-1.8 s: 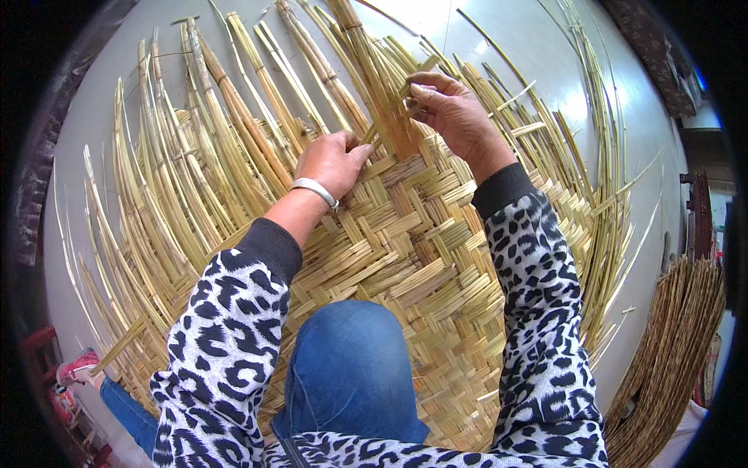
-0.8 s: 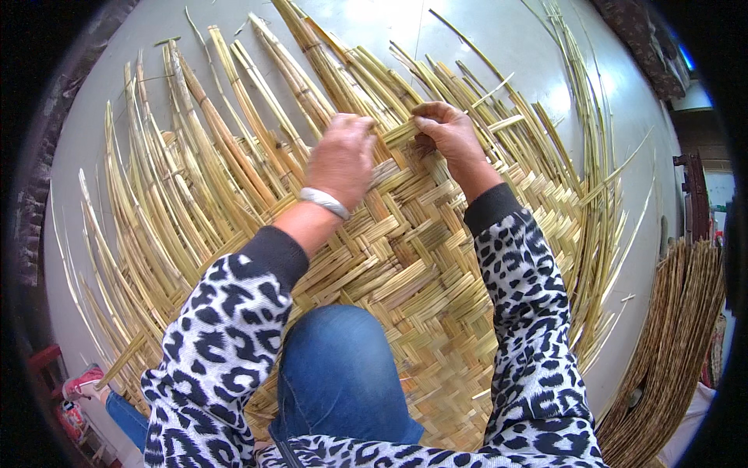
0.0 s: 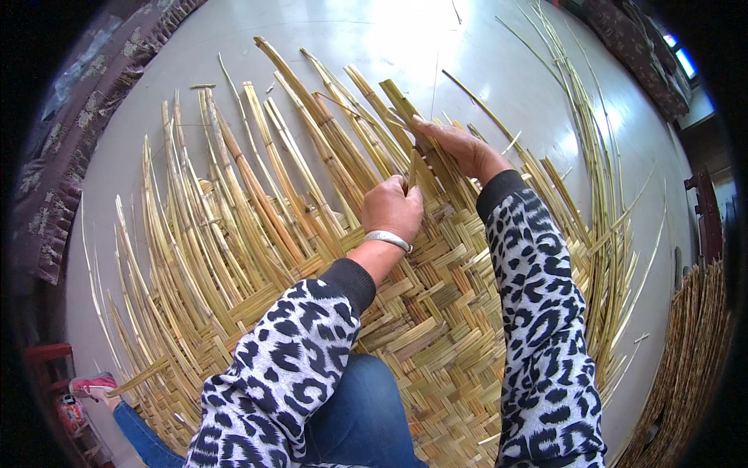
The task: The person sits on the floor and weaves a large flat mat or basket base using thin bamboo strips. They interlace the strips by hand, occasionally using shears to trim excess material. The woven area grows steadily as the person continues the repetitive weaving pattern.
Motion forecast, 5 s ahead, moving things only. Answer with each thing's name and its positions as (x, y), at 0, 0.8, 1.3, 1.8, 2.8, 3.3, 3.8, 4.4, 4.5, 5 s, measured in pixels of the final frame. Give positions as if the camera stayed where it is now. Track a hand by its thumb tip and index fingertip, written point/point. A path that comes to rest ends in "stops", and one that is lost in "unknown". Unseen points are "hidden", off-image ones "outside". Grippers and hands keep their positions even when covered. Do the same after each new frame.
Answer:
orange-tan bamboo strip: (248, 178) (248, 178) (248, 178) (248, 178) (248, 178) (248, 178) (280, 212) (263, 186) (264, 186) (269, 201)
bunch of flat bamboo strips: (421, 140) (416, 140) (406, 136) (381, 169) hidden hidden hidden hidden hidden hidden
left hand: (417, 187)/(406, 193) (404, 207)/(397, 190) (413, 231)/(405, 211) (364, 321)/(355, 314) (299, 274)/(309, 269) (306, 276)/(313, 267) (290, 196)/(278, 198) (275, 181)/(263, 186) (275, 178)/(266, 184) (269, 176)/(265, 176)
right hand: (416, 120)/(413, 143) (417, 172)/(423, 168) (426, 173)/(428, 165) (362, 265)/(373, 236) (323, 276)/(342, 243) (318, 275)/(338, 238) (348, 291)/(348, 261) stops

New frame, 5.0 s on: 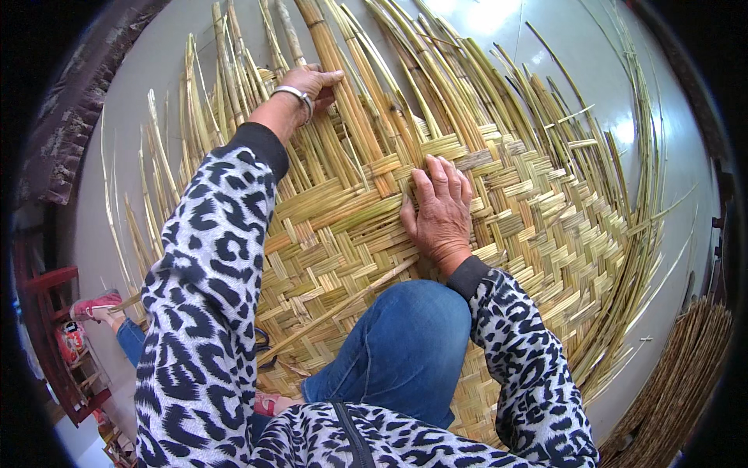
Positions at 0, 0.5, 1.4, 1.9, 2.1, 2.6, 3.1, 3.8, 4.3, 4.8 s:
black-handled shears: (262, 347) (262, 347) (241, 358) (247, 368) (243, 334) (465, 135) (516, 119) (516, 108) stops
short yellow-green bamboo strip: hidden hidden hidden (417, 3) (417, 3) (417, 3) (417, 3) (450, 12) outside outside
orange-tan bamboo strip: (344, 94) (353, 102) (341, 89) (334, 81) (334, 81) (334, 81) hidden hidden hidden hidden
left hand: (343, 72)/(336, 73) (342, 74)/(333, 75) (240, 346)/(232, 336) (233, 347)/(227, 338) (225, 314)/(221, 307) (372, 28)/(370, 45) (448, 55)/(449, 62) (469, 35)/(469, 38) (480, 5)/(480, 4) outside
right hand: (410, 199)/(419, 171) (411, 200)/(418, 171) (391, 207)/(393, 190) (280, 334)/(273, 322) (277, 310)/(266, 297) (431, 132)/(429, 135) (506, 117)/(468, 116) (487, 111)/(446, 114) stops

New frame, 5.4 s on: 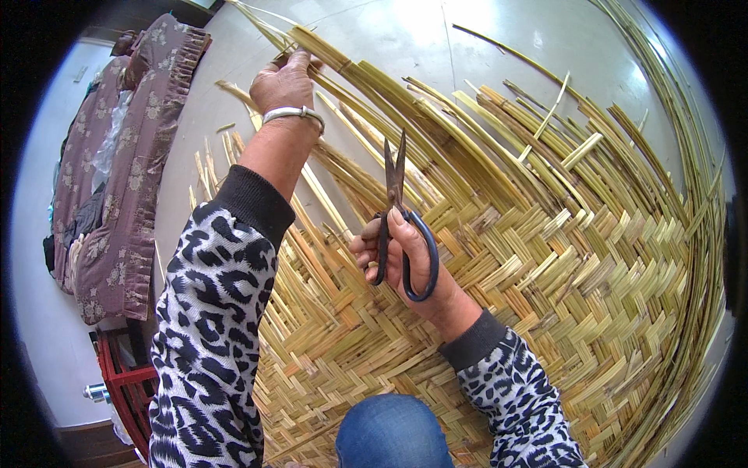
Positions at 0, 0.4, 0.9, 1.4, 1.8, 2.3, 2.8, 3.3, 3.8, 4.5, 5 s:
black-handled shears: (397, 215) (400, 212) (410, 208) (411, 206) (412, 206) (411, 206) (412, 205) (411, 207) (410, 207) (389, 211) (381, 215)
short yellow-green bamboo strip: (292, 47) (283, 45) (280, 47) (294, 76) (317, 104) (347, 79) (347, 79) (347, 79) (353, 90) (320, 72) (262, 65)
left hand: (306, 49)/(299, 53) (288, 47)/(279, 56) (298, 61)/(297, 64) (347, 132)/(335, 114) (345, 113)/(324, 112) (333, 115)/(332, 100) (347, 129)/(341, 127) (286, 81)/(253, 85) (395, 105)/(385, 117) (339, 76)/(349, 82) (336, 90)/(347, 90)
right hand: (398, 212)/(364, 235) (398, 211)/(364, 232) (432, 191)/(380, 219) (433, 189)/(380, 217) (435, 189)/(382, 218) (431, 190)/(382, 217) (429, 191)/(383, 217) (424, 191)/(383, 218) (419, 193)/(377, 221) (392, 205)/(362, 232) (376, 215)/(350, 237)

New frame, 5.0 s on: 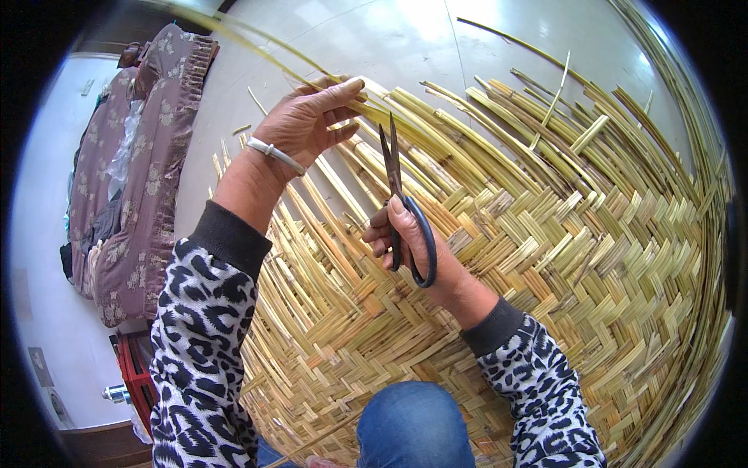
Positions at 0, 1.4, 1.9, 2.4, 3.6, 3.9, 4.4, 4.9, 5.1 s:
black-handled shears: (400, 201) (377, 226) (375, 231) (374, 236) (349, 381) (351, 379) stops
short yellow-green bamboo strip: (280, 63) (194, 163) (205, 181) (199, 197) (265, 340) (294, 360) (280, 408) (296, 437) (297, 439)
left hand: (350, 85)/(360, 85) (330, 131)/(331, 140) (325, 144)/(329, 151) (323, 156)/(330, 162) (317, 395)/(322, 392) (342, 443)/(354, 444) (316, 432)/(332, 433) (314, 448)/(327, 451) (313, 446)/(326, 451)
right hand: (395, 201)/(370, 225) (367, 227)/(356, 259) (365, 232)/(370, 269) (355, 235)/(368, 271) (347, 389)/(347, 368) (314, 401)/(317, 396) (299, 421)/(308, 415) (302, 401)/(304, 399) (304, 399)/(305, 397)

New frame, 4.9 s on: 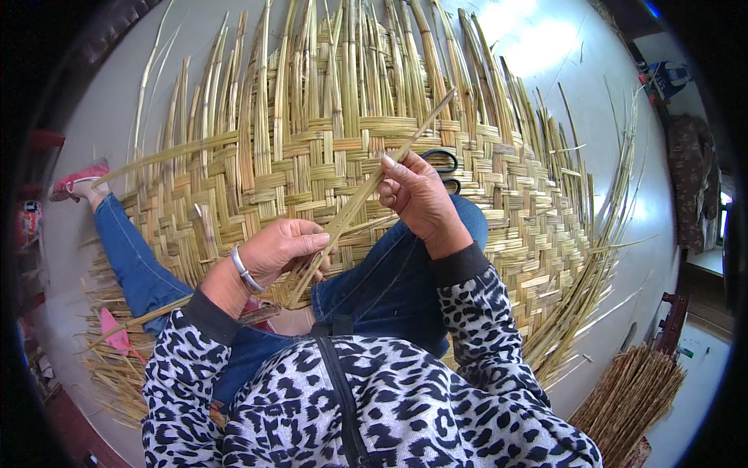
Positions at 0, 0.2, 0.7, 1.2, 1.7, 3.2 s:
short yellow-green bamboo strip: (368, 191) (359, 196) (356, 190) (367, 184) (365, 188) (386, 117)
left hand: (326, 234)/(330, 247) (316, 234)/(323, 249) (316, 215)/(329, 227) (347, 232)/(345, 239) (348, 240)/(339, 245) (351, 201)/(352, 209)
right hand: (387, 158)/(382, 159) (386, 158)/(382, 158) (385, 149)/(383, 152) (379, 150)/(376, 148) (371, 152)/(373, 147) (354, 173)/(353, 175)

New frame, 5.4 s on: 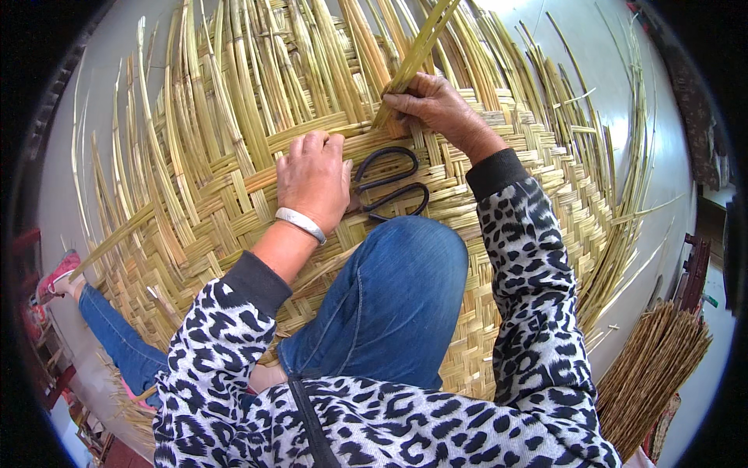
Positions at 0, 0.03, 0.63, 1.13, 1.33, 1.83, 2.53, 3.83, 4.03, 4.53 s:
short yellow-green bamboo strip: (417, 56) (416, 57) (381, 57) (391, 60) (396, 61) (365, 61) (353, 53) hidden hidden hidden
long flat yellow-green bamboo strip: (119, 234) (119, 234) (119, 234) (119, 234) (119, 234) (119, 234) hidden (120, 232) (120, 228) (96, 232)
left hand: (346, 164)/(337, 141) (347, 162)/(337, 141) (345, 142)/(331, 142) (346, 142)/(332, 143) (345, 143)/(332, 142) (369, 96)/(345, 86) (368, 60)/(355, 64) (119, 228)/(136, 225) (109, 230)/(120, 226) (98, 229)/(107, 223)
right hand: (386, 99)/(384, 94) (386, 99)/(383, 94) (373, 97)/(374, 91) (376, 97)/(379, 95) (378, 107)/(380, 105) (367, 108)/(372, 106) (363, 89)/(373, 84) (359, 108)/(370, 102) (234, 171)/(236, 161) (146, 216)/(156, 204)

